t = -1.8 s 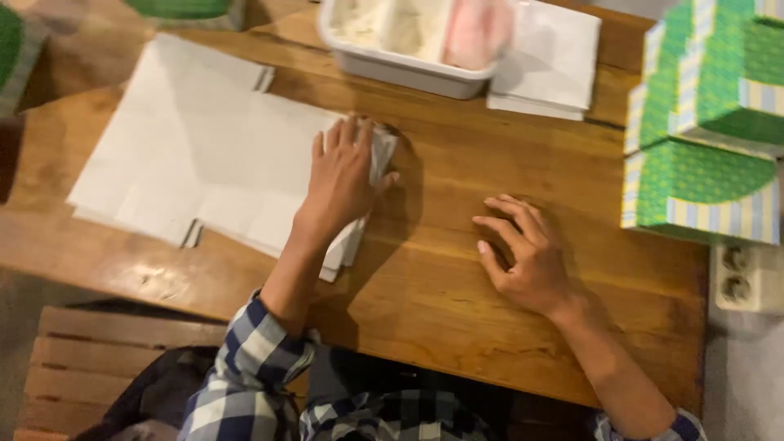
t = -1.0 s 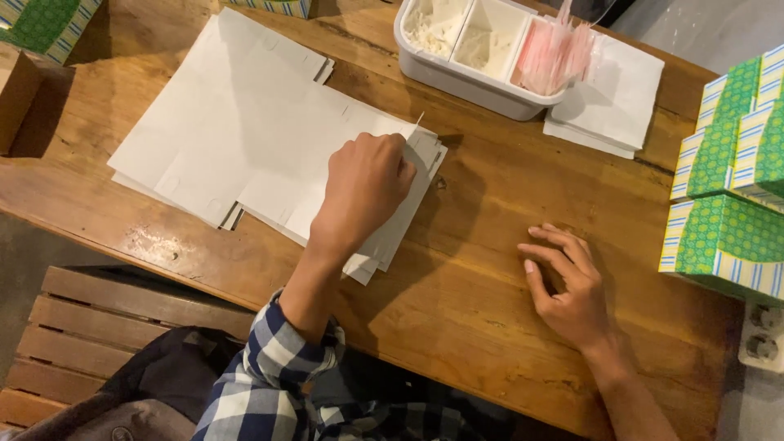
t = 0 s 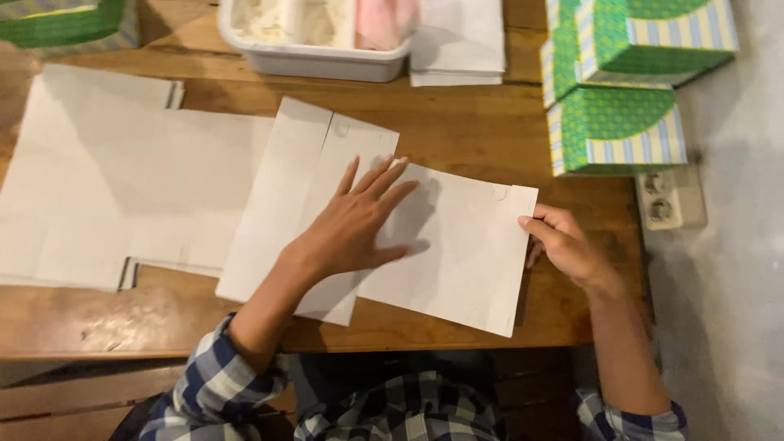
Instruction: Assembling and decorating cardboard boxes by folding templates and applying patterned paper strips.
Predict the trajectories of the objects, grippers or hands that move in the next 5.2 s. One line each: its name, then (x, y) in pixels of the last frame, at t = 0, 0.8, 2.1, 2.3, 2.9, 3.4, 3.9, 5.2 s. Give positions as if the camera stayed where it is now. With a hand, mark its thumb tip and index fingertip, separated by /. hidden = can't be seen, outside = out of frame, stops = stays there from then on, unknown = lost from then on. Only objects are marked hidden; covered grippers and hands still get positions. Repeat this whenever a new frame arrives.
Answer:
flat cardboard box template, white with a green patterned side: (371, 227) (424, 238) (460, 254) (463, 258) (464, 243) (461, 240) (463, 248) (458, 250)
left hand: (408, 253)/(416, 185) (448, 288)/(446, 205) (454, 331)/(476, 244) outside outside unknown
right hand: (519, 220)/(509, 225) (484, 271)/(490, 234) (518, 269)/(546, 231) (522, 269)/(550, 228) (520, 264)/(549, 225) (520, 263)/(545, 226) (501, 268)/(517, 225) (528, 258)/(553, 221)

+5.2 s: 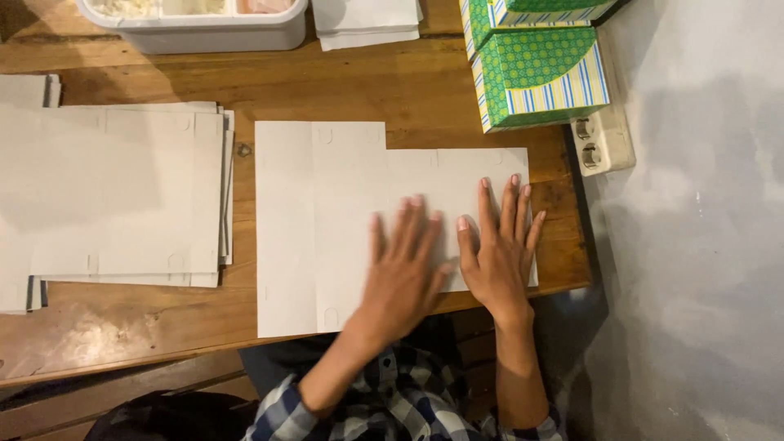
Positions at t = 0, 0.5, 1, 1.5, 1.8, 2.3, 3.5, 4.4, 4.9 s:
flat cardboard box template, white with a green patterned side: (386, 223) (390, 226) (369, 230) (375, 232) (378, 225) (377, 227) (371, 234) (368, 228) (374, 224)
left hand: (444, 263)/(433, 213) (375, 231)/(348, 187) (358, 237)/(328, 193) (496, 288)/(479, 220) (500, 293)/(483, 218) (503, 279)/(497, 217) (470, 247)/(476, 202) (489, 245)/(491, 205) (494, 254)/(486, 204)
right hand: (461, 222)/(483, 181) (437, 224)/(446, 186) (509, 236)/(524, 203) (508, 257)/(518, 233) (519, 247)/(521, 231) (525, 247)/(519, 234) (496, 263)/(479, 232) (511, 267)/(494, 242) (498, 251)/(505, 240)

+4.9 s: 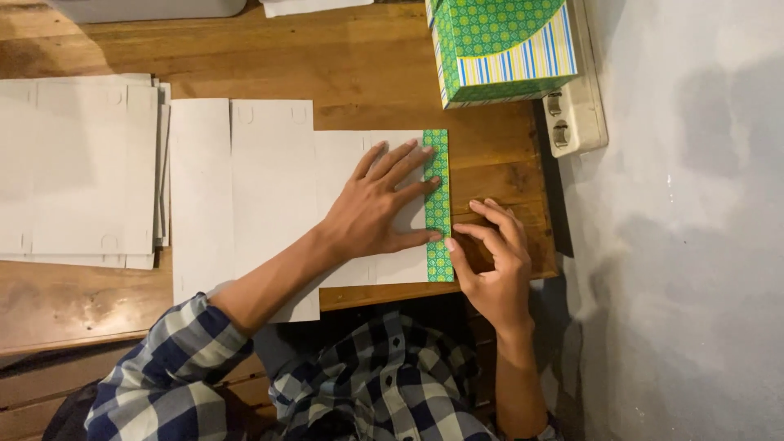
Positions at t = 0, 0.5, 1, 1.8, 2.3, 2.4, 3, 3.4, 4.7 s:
left hand: (442, 242)/(437, 188) (438, 254)/(442, 184) (436, 253)/(436, 168) stops
right hand: (446, 239)/(455, 228) (443, 227)/(462, 222) (446, 178)/(470, 170) (447, 201)/(470, 193) (448, 242)/(468, 228) (448, 248)/(467, 231) (449, 217)/(465, 195) (447, 161)/(464, 144) (446, 226)/(464, 201)

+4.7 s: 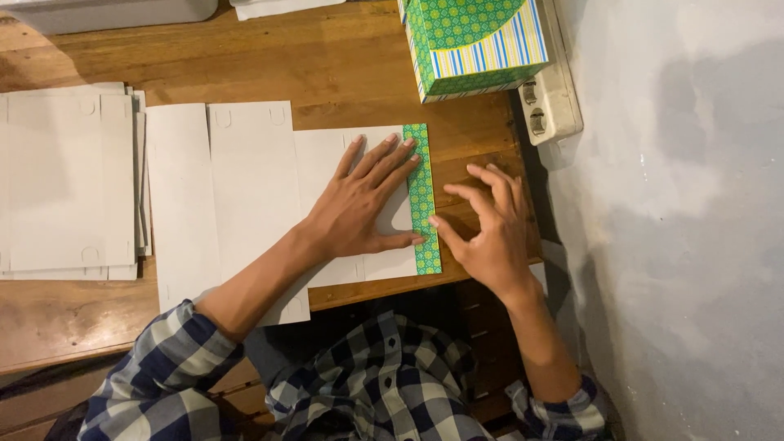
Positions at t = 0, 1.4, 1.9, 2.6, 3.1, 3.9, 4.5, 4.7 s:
flat cardboard box template, white with a green patterned side: (296, 208) (297, 211) (296, 213) (312, 264) (222, 244) (264, 211) stops
left hand: (425, 246)/(420, 158) (421, 246)/(424, 157) (260, 342)/(216, 249) (156, 364)/(152, 359) outside (389, 230)/(381, 182) (399, 240)/(387, 183) (399, 239)/(389, 181)
right hand: (432, 218)/(448, 193) (434, 245)/(442, 213) (446, 220)/(400, 206) (504, 231)/(498, 214) (477, 206)/(489, 188) (407, 177)/(413, 166) (419, 175)/(404, 160) (422, 185)/(400, 162)

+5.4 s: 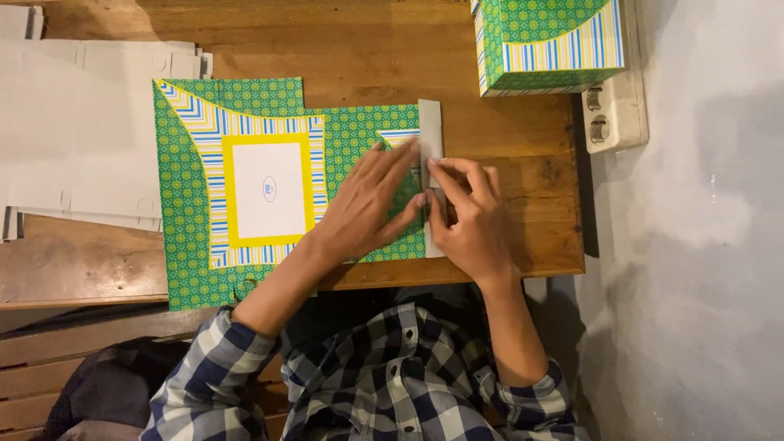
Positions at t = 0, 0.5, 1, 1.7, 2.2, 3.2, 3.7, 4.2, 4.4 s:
left hand: (423, 202)/(423, 152) (443, 227)/(438, 152) (441, 214)/(436, 150) (438, 216)/(429, 147) (437, 212)/(428, 145) stops
right hand: (432, 192)/(428, 165) (458, 188)/(449, 171) (444, 214)/(457, 199) (443, 172)/(464, 167) (440, 129)/(459, 132) (445, 222)/(459, 211) (443, 174)/(457, 167) (442, 166)/(454, 155) (446, 200)/(455, 189)

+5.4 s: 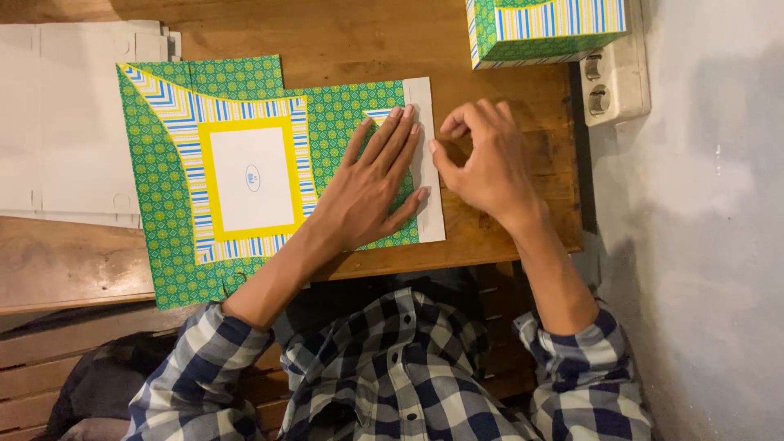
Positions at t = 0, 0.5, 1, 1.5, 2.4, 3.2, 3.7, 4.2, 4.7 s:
flat cardboard box template, white with a green patterned side: (293, 173) (294, 172) (293, 173) (293, 173) (294, 173) (339, 202) (267, 121) (366, 75) (370, 117)
left hand: (428, 192)/(421, 129) (429, 193)/(420, 127) (427, 192)/(421, 129) (428, 193)/(420, 128) (357, 166)/(340, 106) (250, 301)/(260, 280) outside outside (440, 8)/(453, 0)
right hand: (435, 148)/(446, 139) (436, 121)/(447, 117) (441, 195)/(446, 185) (441, 181)/(444, 172) (442, 162)/(427, 158) (473, 189)/(494, 176) (481, 217)/(486, 208) (385, 266)/(402, 227) (371, 273)/(385, 234)

